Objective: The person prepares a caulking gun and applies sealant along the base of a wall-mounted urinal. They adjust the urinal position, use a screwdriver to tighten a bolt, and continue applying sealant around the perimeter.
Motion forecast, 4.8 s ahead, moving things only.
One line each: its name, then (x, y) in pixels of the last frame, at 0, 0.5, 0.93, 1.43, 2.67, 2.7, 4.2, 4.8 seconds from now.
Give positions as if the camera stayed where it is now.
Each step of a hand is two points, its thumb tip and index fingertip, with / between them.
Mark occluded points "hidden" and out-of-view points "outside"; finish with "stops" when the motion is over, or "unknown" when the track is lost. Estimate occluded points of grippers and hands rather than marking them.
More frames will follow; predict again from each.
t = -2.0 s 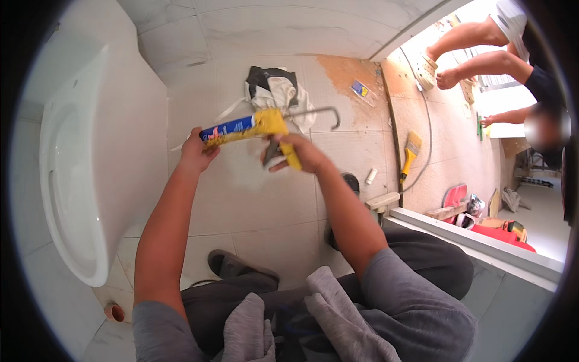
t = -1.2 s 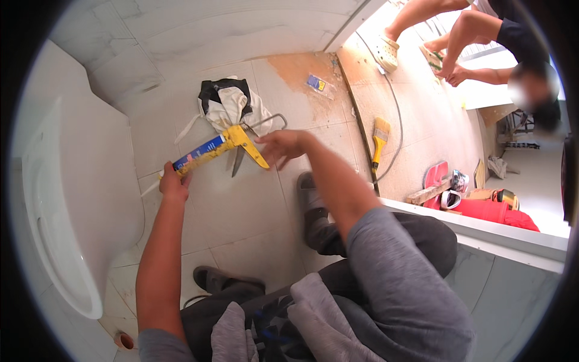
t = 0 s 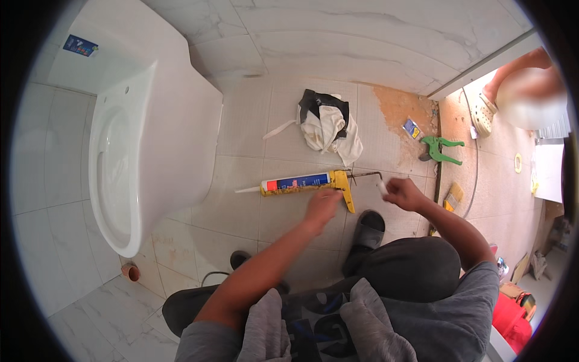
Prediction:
green pipe cutter: (436, 149) (432, 150) (437, 143) (348, 150) (345, 159) (345, 158) (362, 156) (363, 155)
short white plastic pipe: (382, 187) (316, 156) (318, 157) (343, 152) (361, 164) (361, 163) (392, 159) (394, 157)
left hand: (338, 188)/(335, 192) (312, 160)/(317, 162) (316, 160)/(315, 154) (327, 152)/(331, 147) (347, 167)/(340, 154) (348, 167)/(340, 154) (372, 168)/(357, 150) (373, 168)/(360, 148)
right hand: (385, 200)/(388, 196) (432, 158)/(434, 131) (443, 160)/(448, 134) (355, 175)/(355, 137) (352, 182)/(350, 145) (352, 182)/(351, 145) (364, 178)/(364, 131) (368, 178)/(367, 129)

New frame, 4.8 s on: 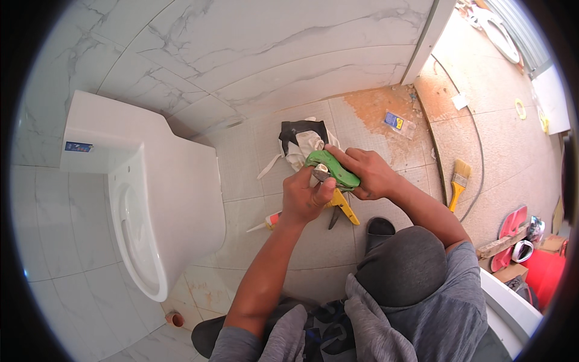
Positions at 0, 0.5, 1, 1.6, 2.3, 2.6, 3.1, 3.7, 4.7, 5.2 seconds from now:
green pipe cutter: (333, 169) (320, 167) (323, 168) (323, 165) (335, 168) (336, 172) (334, 162) (322, 169) (324, 168) (326, 165)
short white plastic pipe: (318, 173) (305, 164) (307, 163) (307, 162) (322, 168) (323, 176) (320, 160) (308, 165) (310, 163) (312, 161)
left hand: (335, 181)/(325, 164) (281, 172)/(300, 145) (283, 152)/(307, 143) (321, 164)/(311, 156) (334, 177)/(329, 169) (334, 192)/(333, 177) (330, 177)/(323, 145) (274, 149)/(308, 147) (286, 139)/(310, 145) (290, 138)/(310, 142)
right hand: (349, 188)/(329, 144) (345, 188)/(324, 141) (348, 187)/(327, 142) (347, 182)/(331, 141) (356, 182)/(337, 145) (355, 181)/(334, 145) (357, 179)/(341, 141) (344, 188)/(331, 147) (342, 182)/(333, 144) (344, 180)/(340, 149)

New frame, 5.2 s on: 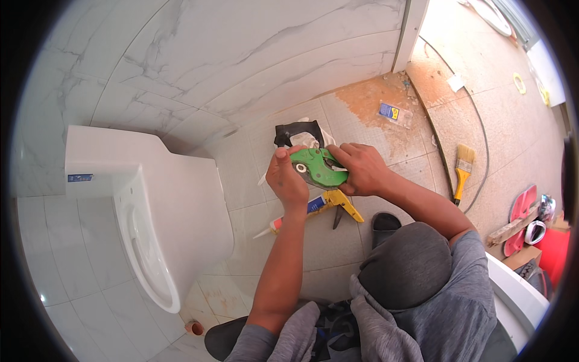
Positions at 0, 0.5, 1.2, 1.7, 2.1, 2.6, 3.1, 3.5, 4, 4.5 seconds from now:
green pipe cutter: (319, 168) (323, 165) (334, 163) (370, 148) (395, 127) (373, 144) (360, 142) (351, 138) stops
short white plastic pipe: (300, 168) (304, 164) (315, 161) (351, 147) (390, 155) (397, 173) stops
small white plastic ring: hidden hidden hidden hidden (382, 123) (350, 144) (337, 160) (325, 166) (333, 163) (335, 175)
left hand: (277, 147)/(300, 147) (280, 141)/(305, 145) (296, 136)/(318, 143) (340, 129)/(352, 144) (387, 154)/(385, 150) (356, 147)/(349, 142) (335, 159)/(331, 149) (325, 169)/(323, 163) (326, 163)/(331, 162) (333, 173)/(332, 179)
right hand: (340, 182)/(332, 150) (345, 179)/(343, 158) (356, 175)/(353, 155) (389, 160)/(388, 142) (410, 143)/(413, 125) (395, 147)/(391, 122) (363, 156)/(371, 139) (357, 155)/(366, 128) (335, 161)/(333, 160) (339, 172)/(337, 168)

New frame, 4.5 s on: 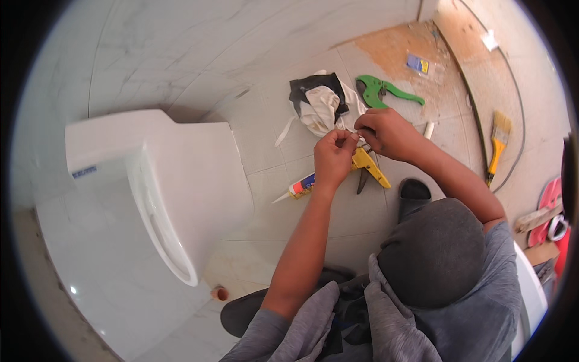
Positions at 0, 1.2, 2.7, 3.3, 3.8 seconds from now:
small white plastic ring: (358, 135) (361, 107) hidden (368, 92) (341, 101)
left hand: (356, 133)/(355, 139) (361, 105)/(361, 110) (454, 57)/(425, 27) (366, 94)/(366, 92) (337, 104)/(339, 101)
right hand: (362, 132)/(361, 127) (370, 108)/(364, 104) (371, 139)/(364, 125) (374, 93)/(371, 93) (387, 109)/(386, 80)

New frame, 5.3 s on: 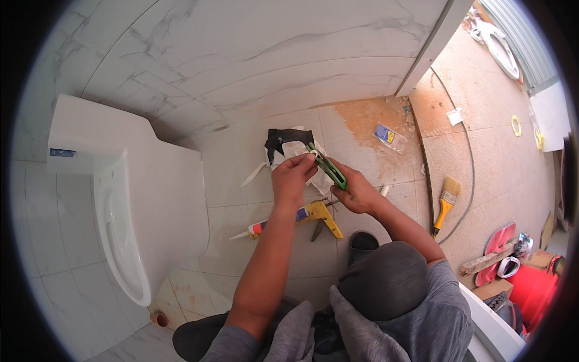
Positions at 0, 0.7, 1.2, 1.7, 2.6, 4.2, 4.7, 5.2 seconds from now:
green pipe cutter: (329, 168) (332, 169) (333, 169) (333, 168) (337, 167) (338, 175) stops
left hand: (309, 155)/(311, 155) (311, 155)/(313, 157) (313, 154)/(315, 156) (313, 155)/(316, 157) (315, 155)/(313, 150) (316, 156)/(321, 140) (323, 155)/(323, 147) (332, 156)/(328, 149)
right hand: (336, 189)/(328, 155) (340, 190)/(330, 155) (342, 189)/(331, 153) (343, 189)/(330, 152) (345, 188)/(332, 151) (334, 194)/(330, 173) (332, 192)/(332, 167) (334, 195)/(338, 190)

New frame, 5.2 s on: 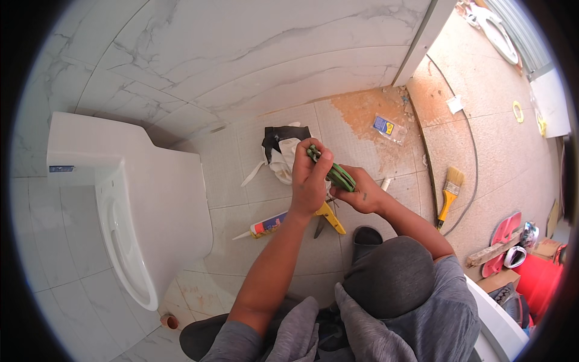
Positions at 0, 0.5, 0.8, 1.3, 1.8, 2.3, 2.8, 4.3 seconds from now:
left hand: (327, 153)/(322, 145) (321, 165)/(326, 133) (326, 160)/(331, 129) (323, 162)/(325, 132) (323, 160)/(327, 131) (321, 159)/(322, 129) (325, 164)/(326, 143) (336, 159)/(338, 140)
right hand: (333, 192)/(336, 186) (341, 197)/(339, 187) (345, 197)/(341, 186) (343, 195)/(340, 184) (341, 193)/(341, 184) (340, 190)/(340, 184) (340, 194)/(346, 177) (345, 192)/(342, 177)

